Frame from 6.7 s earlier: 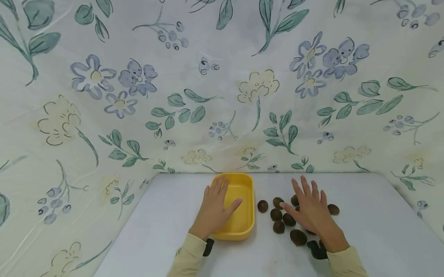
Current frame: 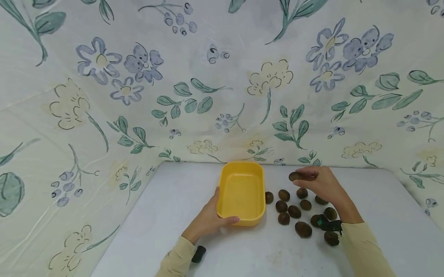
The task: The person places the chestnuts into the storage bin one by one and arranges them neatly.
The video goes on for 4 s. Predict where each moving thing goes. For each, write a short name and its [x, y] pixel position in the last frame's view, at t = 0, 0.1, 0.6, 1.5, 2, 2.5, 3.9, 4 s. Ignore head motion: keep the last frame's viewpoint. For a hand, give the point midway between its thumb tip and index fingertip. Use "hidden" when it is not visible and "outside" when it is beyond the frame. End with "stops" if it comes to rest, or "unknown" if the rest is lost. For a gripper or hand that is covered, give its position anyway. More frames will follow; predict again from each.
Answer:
brown chestnut: [294, 177] [291, 176] [269, 169] [244, 172] [235, 173] [233, 176] [230, 182] [230, 182]
right hand: [282, 176] [278, 175] [257, 168] [232, 170] [223, 173] [221, 176] [218, 185] [219, 185]

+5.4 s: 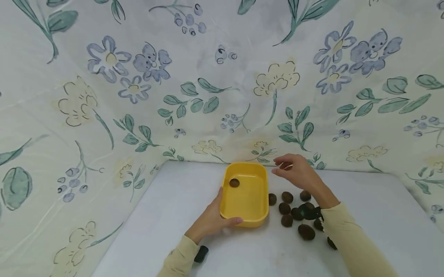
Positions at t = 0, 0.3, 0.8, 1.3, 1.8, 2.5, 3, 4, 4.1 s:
brown chestnut: [326, 202] [326, 202] [326, 202] [326, 202] [325, 202] [324, 202] [324, 202] [315, 194] [312, 193]
right hand: [261, 166] [281, 171] [306, 181] [314, 194] [313, 200] [312, 202] [311, 201] [302, 193] [299, 192]

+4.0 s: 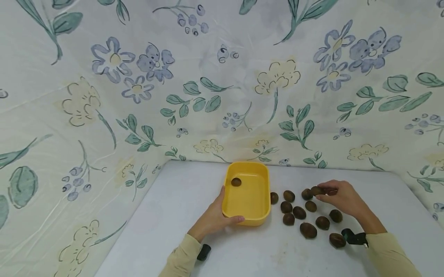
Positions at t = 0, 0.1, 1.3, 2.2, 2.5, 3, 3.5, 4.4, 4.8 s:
brown chestnut: [316, 191] [313, 190] [270, 175] [243, 176] [239, 179] [243, 209] [243, 209] [232, 210] [231, 211]
right hand: [304, 191] [301, 190] [259, 175] [231, 177] [229, 178] [226, 188] [227, 190] [224, 199] [224, 199]

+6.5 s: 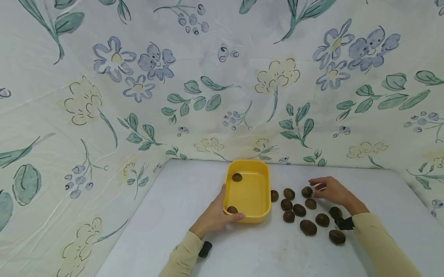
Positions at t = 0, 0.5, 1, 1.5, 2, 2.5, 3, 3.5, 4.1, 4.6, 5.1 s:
brown chestnut: [307, 192] [306, 192] [304, 190] [304, 188] [300, 193] [299, 192] [298, 185] [285, 178] [263, 171] [246, 169] [239, 176]
right hand: [297, 188] [294, 191] [292, 190] [289, 190] [290, 186] [286, 192] [284, 185] [272, 177] [251, 171] [234, 170] [229, 176]

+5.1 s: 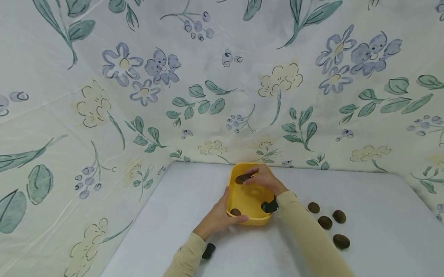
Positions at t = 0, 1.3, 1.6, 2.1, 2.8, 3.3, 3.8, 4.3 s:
brown chestnut: [242, 178] [239, 187] stops
right hand: [233, 178] [228, 187] [229, 182] [243, 167] [284, 179] [313, 196] [327, 221] [327, 236]

